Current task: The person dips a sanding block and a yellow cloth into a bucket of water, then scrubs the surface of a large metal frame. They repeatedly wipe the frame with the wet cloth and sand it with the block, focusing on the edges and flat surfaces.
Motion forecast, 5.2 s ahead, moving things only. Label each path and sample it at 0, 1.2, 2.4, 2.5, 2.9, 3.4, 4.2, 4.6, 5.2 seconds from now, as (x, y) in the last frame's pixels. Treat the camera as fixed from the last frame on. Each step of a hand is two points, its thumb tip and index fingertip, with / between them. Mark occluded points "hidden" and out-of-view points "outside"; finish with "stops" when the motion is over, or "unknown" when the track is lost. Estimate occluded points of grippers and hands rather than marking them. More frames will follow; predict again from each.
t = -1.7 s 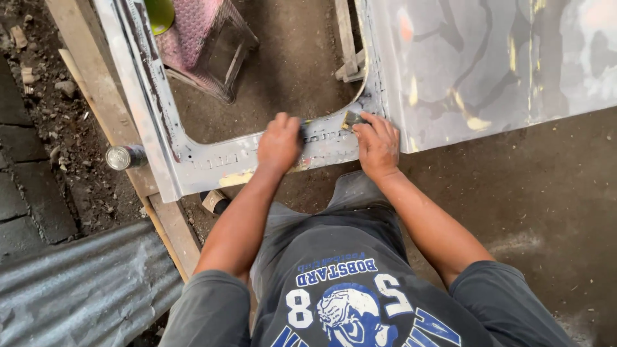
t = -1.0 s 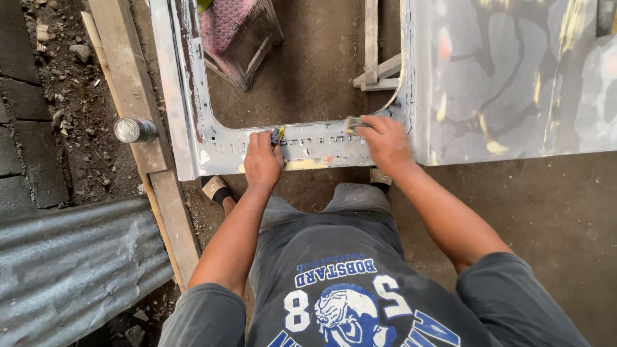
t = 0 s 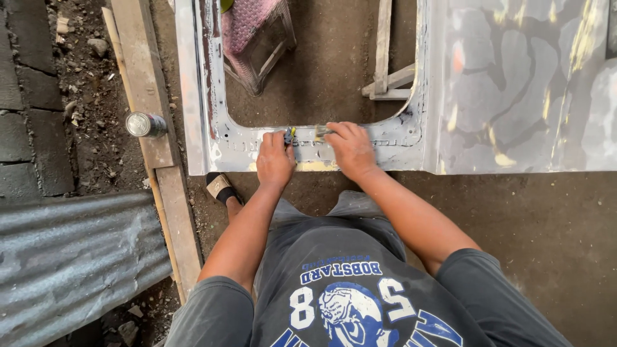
small dark sanding block: (325, 133) (351, 131) (317, 134) (349, 133) (312, 136) (358, 130) (322, 136) (373, 131) (346, 132)
right hand: (333, 143)/(326, 138) (366, 138)/(357, 136) (329, 144)/(318, 141) (365, 143)/(352, 138) (328, 144)/(318, 141) (369, 141)/(363, 137) (333, 144)/(324, 142) (379, 142)/(373, 139) (361, 140)/(349, 138)

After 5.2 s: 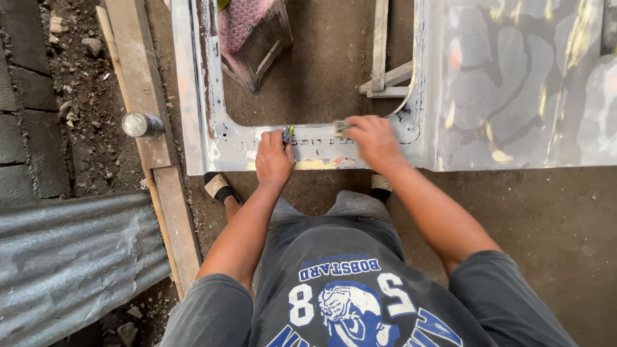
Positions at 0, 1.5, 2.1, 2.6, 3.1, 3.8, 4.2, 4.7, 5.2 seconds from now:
small dark sanding block: (343, 128) (279, 116) (290, 100) (311, 120) (310, 133) (336, 140) (397, 191) (414, 249) (404, 284)
yellow and gray cloth: (288, 135) (384, 56) (296, 110) (264, 133) (258, 140) (326, 141) (385, 174) (396, 231) (408, 260)
left hand: (289, 146)/(281, 132) (373, 112)/(368, 97) (288, 122)/(287, 108) (264, 148)/(260, 127) (259, 152)/(254, 134) (331, 141)/(333, 130) (387, 175)/(397, 164) (405, 229)/(408, 225) (408, 255)/(414, 253)
right hand: (358, 136)/(347, 134) (289, 129)/(287, 123) (297, 116)/(299, 98) (327, 131)/(317, 126) (322, 150)/(313, 143) (339, 143)/(339, 140) (398, 194)/(400, 191) (412, 251)/(411, 250) (400, 282)/(402, 287)

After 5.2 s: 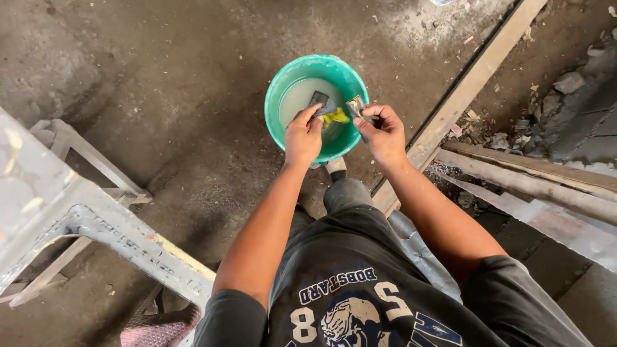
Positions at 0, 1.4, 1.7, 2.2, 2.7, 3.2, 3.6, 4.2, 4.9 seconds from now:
small dark sanding block: (359, 112) (347, 115) (342, 119) (366, 114) (352, 128) (330, 131) (363, 116) (316, 152) (215, 183)
yellow and gray cloth: (329, 110) (368, 98) (362, 114) (386, 105) (371, 124) (383, 130) (377, 135) (328, 145) (201, 173)
left hand: (319, 118)/(317, 104) (357, 114)/(350, 118) (353, 117)/(344, 118) (377, 111)/(373, 110) (362, 133)/(351, 132) (339, 135)/(332, 134) (369, 131)/(362, 124) (319, 151)/(321, 146) (222, 182)/(223, 181)
right hand: (358, 120)/(364, 113) (359, 112)/(354, 94) (367, 110)/(369, 111) (392, 88)/(393, 89) (383, 122)/(386, 115) (407, 127)/(410, 128) (388, 114)/(383, 109) (330, 141)/(325, 125) (198, 171)/(184, 164)

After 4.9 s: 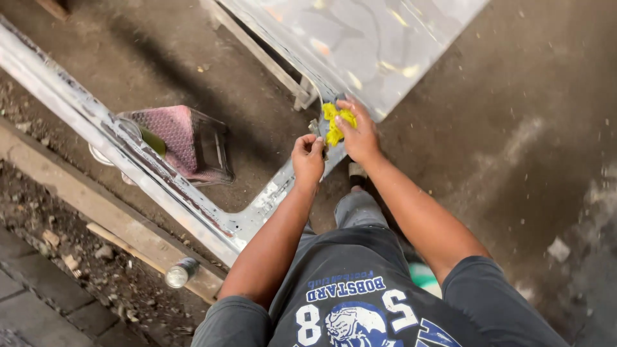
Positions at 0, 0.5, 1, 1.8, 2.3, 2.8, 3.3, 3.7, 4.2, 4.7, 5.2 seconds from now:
small dark sanding block: (313, 132) (324, 97) (329, 87) (326, 53) (306, 40) (318, 50) (311, 44) (310, 47) (312, 49) (311, 47) (299, 34)
yellow and gray cloth: (336, 122) (324, 60) (326, 59) outside outside outside outside outside outside (328, 37) (327, 12)
left hand: (320, 139)/(318, 138) (329, 94)/(324, 98) (338, 90)/(328, 92) (339, 58)/(327, 54) (319, 46)/(309, 39) (330, 55)/(321, 47) (318, 50)/(312, 46) (317, 50)/(306, 52) (313, 50)/(307, 55) (315, 50)/(304, 51) (308, 36)/(289, 35)
right hand: (339, 120)/(340, 106) (333, 67)/(319, 58) (332, 74)/(328, 67) outside (328, 0)/outside (329, 3)/outside (328, 5)/outside (328, 2)/outside (328, 2)/outside (334, 51)/(320, 44) (331, 27)/(319, 10)

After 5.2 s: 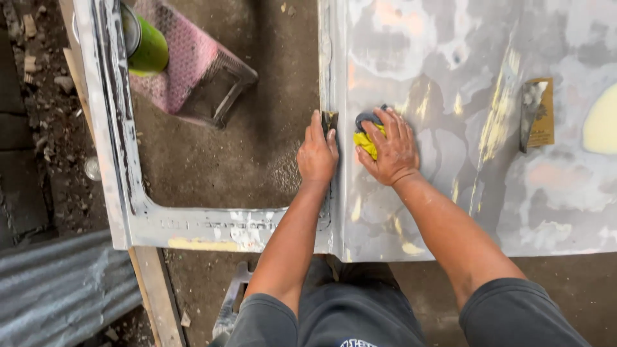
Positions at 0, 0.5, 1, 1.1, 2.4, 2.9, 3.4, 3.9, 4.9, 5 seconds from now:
small dark sanding block: (329, 122) (332, 118) (331, 117) (330, 108) (332, 98) (329, 138) (328, 102) (330, 85) (329, 106) (330, 103)
yellow and gray cloth: (370, 133) (372, 135) (371, 132) (370, 132) (371, 133) (371, 127) (368, 102) stops
left hand: (334, 132)/(319, 114) (335, 125)/(325, 106) (334, 123)/(325, 105) (334, 122)/(324, 105) (334, 106)/(324, 88) (331, 148)/(321, 132) (332, 114)/(320, 96) (333, 95)/(322, 78) (333, 118)/(324, 103) (331, 114)/(322, 98)
right hand: (360, 149)/(365, 122) (361, 150)/(367, 124) (360, 149)/(366, 123) (361, 148)/(367, 122) (360, 150)/(366, 124) (361, 144)/(366, 121) (358, 116)/(365, 92) stops

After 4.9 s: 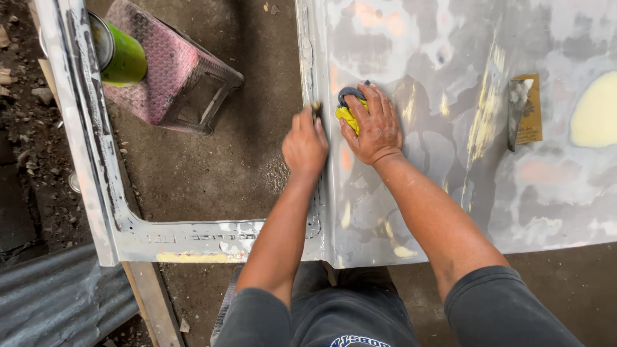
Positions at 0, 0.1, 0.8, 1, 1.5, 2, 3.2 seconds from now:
small dark sanding block: (315, 112) (316, 109) (318, 163) (318, 165) (319, 194) (319, 202) (316, 169)
left hand: (320, 123)/(310, 109) (318, 120)/(308, 105) (320, 172)/(310, 157) (320, 173)/(310, 159) (321, 201)/(312, 188) (322, 208)/(312, 196) (317, 176)/(308, 163)

